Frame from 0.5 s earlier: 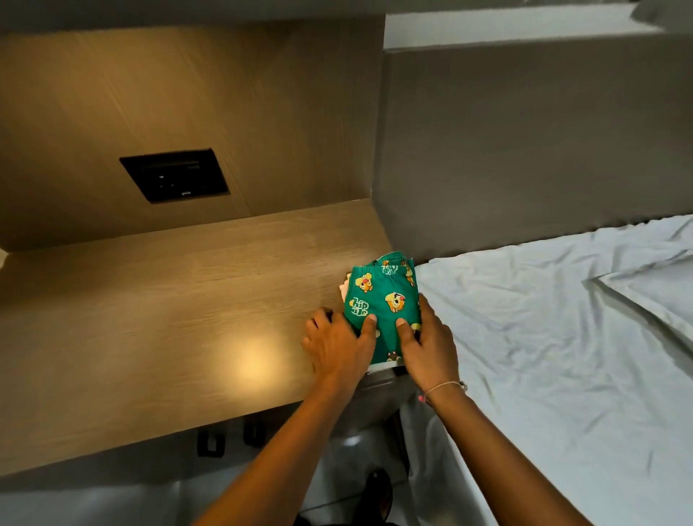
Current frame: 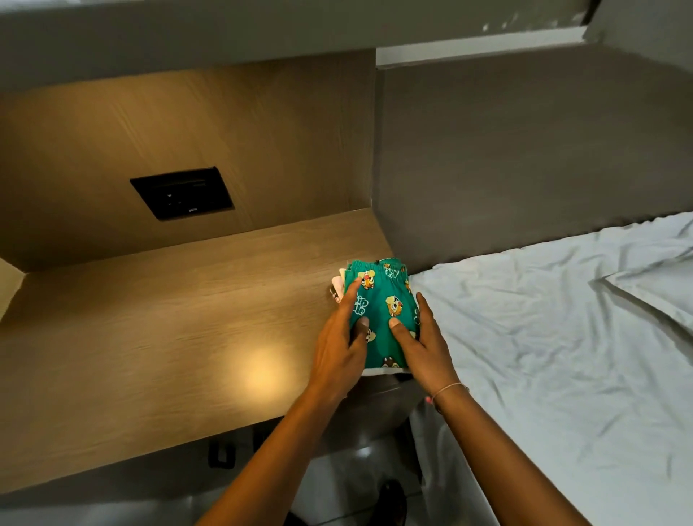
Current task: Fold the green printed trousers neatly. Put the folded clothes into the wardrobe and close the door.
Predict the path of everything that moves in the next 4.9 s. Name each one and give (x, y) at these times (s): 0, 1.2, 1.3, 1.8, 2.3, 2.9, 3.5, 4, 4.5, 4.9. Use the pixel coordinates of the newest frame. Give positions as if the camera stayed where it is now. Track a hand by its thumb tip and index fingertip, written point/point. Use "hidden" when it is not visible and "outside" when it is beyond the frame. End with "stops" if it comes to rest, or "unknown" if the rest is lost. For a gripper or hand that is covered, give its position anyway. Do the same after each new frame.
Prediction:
folded clothes stack with green printed trousers: (379, 316) (225, 365) (194, 362) hidden outside outside hidden hidden hidden hidden
left hand: (368, 319)/(359, 279) (176, 388)/(154, 324) (92, 421)/(50, 308) unknown
right hand: (390, 315)/(401, 290) (227, 380)/(240, 315) (187, 407)/(226, 279) unknown

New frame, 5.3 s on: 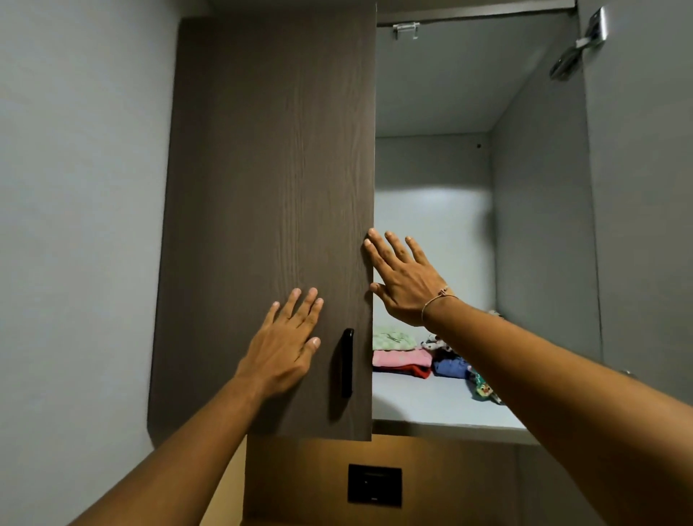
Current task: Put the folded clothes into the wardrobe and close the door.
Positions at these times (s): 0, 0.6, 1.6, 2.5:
right-hinged brown wardrobe door: (645, 195) (645, 195) (561, 207) (489, 216)
left hand: (316, 335)/(316, 295) outside (539, 280)/(555, 200) (327, 344)/(315, 304)
right hand: (370, 282)/(370, 240) outside (579, 400)/(576, 300) (396, 341)/(404, 301)

